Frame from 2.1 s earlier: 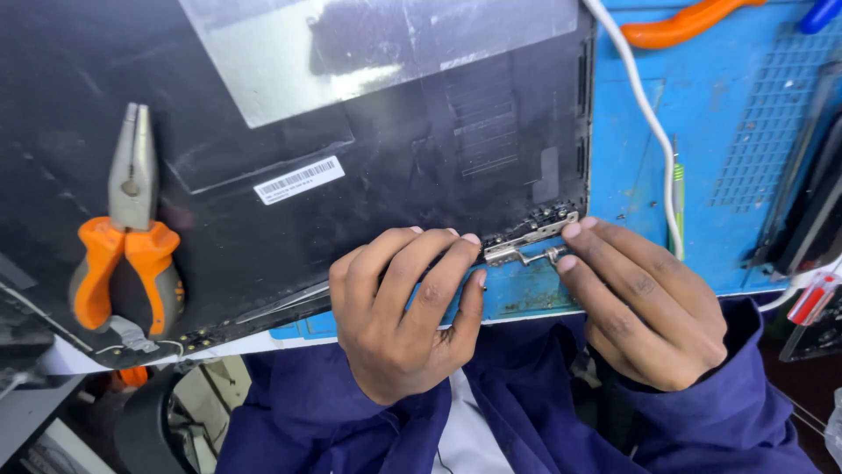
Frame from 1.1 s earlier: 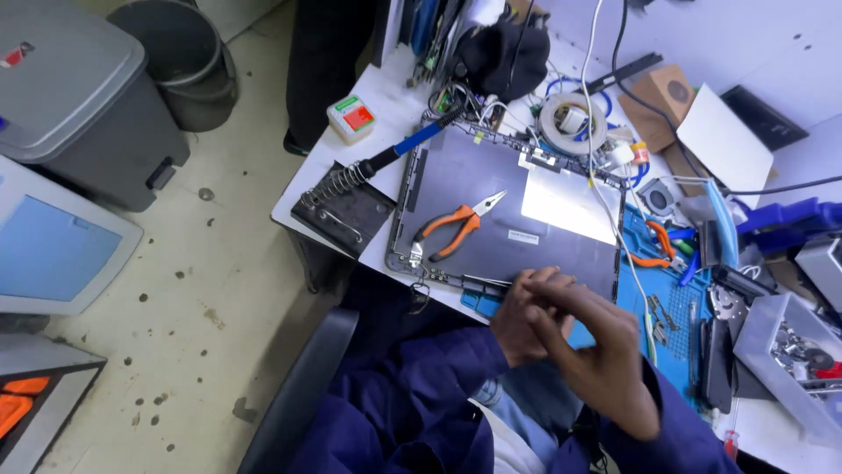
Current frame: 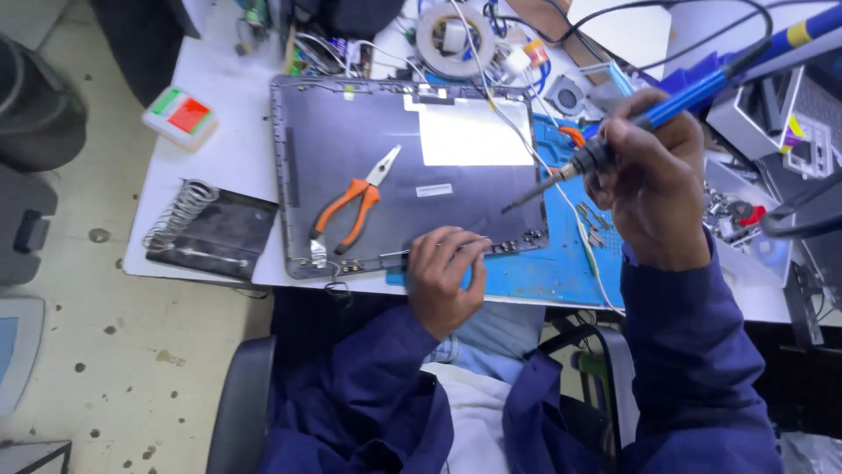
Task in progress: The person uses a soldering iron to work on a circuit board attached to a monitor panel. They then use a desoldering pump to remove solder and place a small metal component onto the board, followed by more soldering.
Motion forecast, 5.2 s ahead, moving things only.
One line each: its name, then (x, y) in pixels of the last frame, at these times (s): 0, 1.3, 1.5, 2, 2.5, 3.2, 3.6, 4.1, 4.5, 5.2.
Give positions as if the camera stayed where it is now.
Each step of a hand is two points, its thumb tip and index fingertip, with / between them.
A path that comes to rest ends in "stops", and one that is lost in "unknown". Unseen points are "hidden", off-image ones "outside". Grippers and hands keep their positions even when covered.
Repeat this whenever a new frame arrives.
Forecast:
blue and black soldering iron: (626, 133) (588, 209) (584, 209) (582, 207) (597, 211) (585, 207) (578, 206) (581, 210) (587, 223) (588, 231)
left hand: (477, 254)/(491, 244) (482, 236)/(486, 228) (482, 232)/(485, 227) (482, 231)/(483, 226) (470, 224)/(475, 222) (468, 218)/(466, 217) stops
right hand: (608, 129)/(601, 132) (577, 203)/(572, 210) (574, 202)/(570, 209) (572, 200)/(568, 208) (584, 212)/(591, 207) (571, 202)/(583, 198) (567, 203)/(583, 193) (564, 206)/(579, 203) (567, 218)/(587, 209) (568, 231)/(585, 218)

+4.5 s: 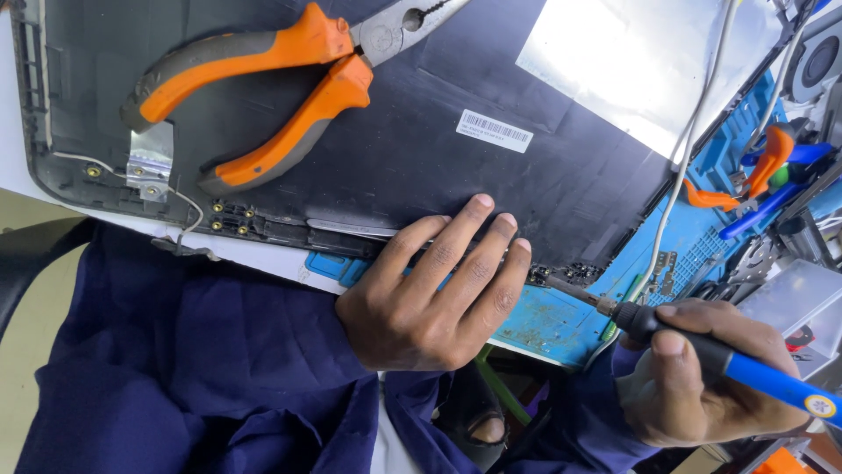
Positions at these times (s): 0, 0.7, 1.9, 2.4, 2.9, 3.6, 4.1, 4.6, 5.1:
blue and black soldering iron: (687, 346) (680, 366) (672, 380) stops
right hand: (668, 325)/(705, 327) (654, 349)/(696, 347) (644, 358)/(658, 340) (643, 360)/(658, 340) (642, 362)/(659, 343) (642, 359)/(653, 341) stops

